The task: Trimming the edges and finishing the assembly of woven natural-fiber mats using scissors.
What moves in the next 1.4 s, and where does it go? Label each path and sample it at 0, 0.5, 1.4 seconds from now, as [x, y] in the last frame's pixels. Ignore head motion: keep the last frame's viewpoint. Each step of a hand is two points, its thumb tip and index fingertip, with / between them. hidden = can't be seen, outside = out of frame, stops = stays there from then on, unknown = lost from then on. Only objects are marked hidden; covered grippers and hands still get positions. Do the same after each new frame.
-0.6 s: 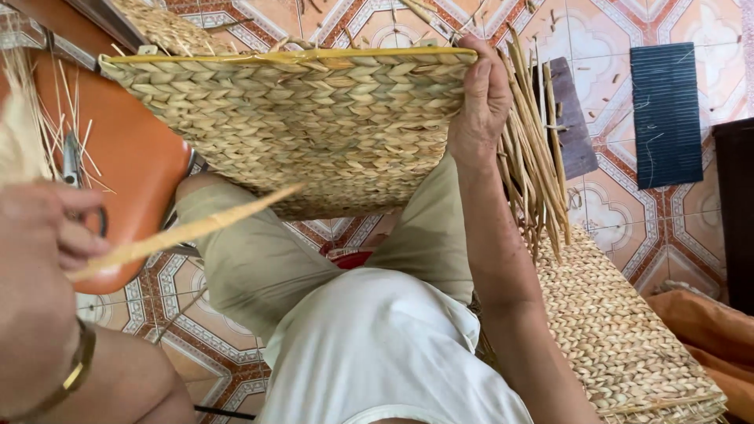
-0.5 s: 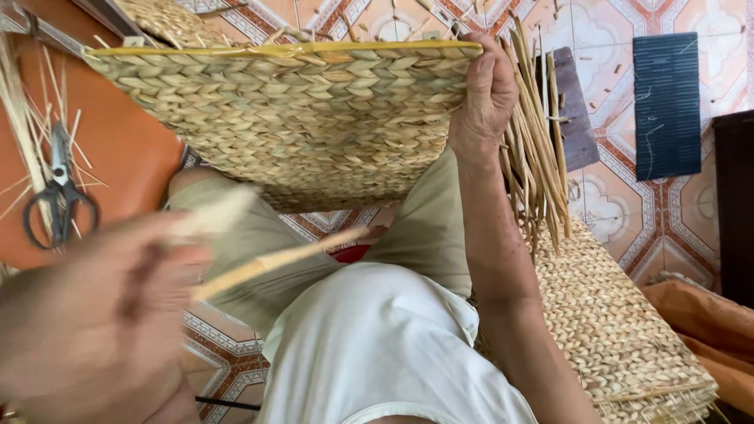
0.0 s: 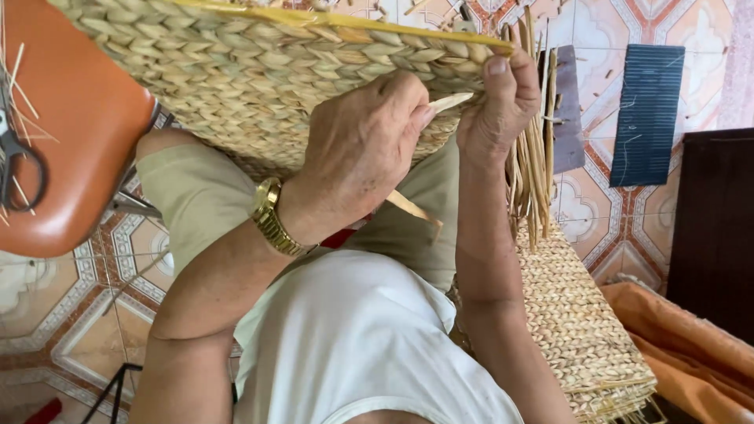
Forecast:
woven fiber mat with yellow frame: [277, 85] [290, 75] [287, 81]
pale dried fiber strip: [377, 165] [430, 118] [404, 159]
left hand: [436, 106]/[418, 111] [493, 56]/[462, 65] [420, 151]/[422, 119]
right hand: [499, 62]/[499, 53] [509, 58]/[508, 45] [553, 60]/[525, 44]

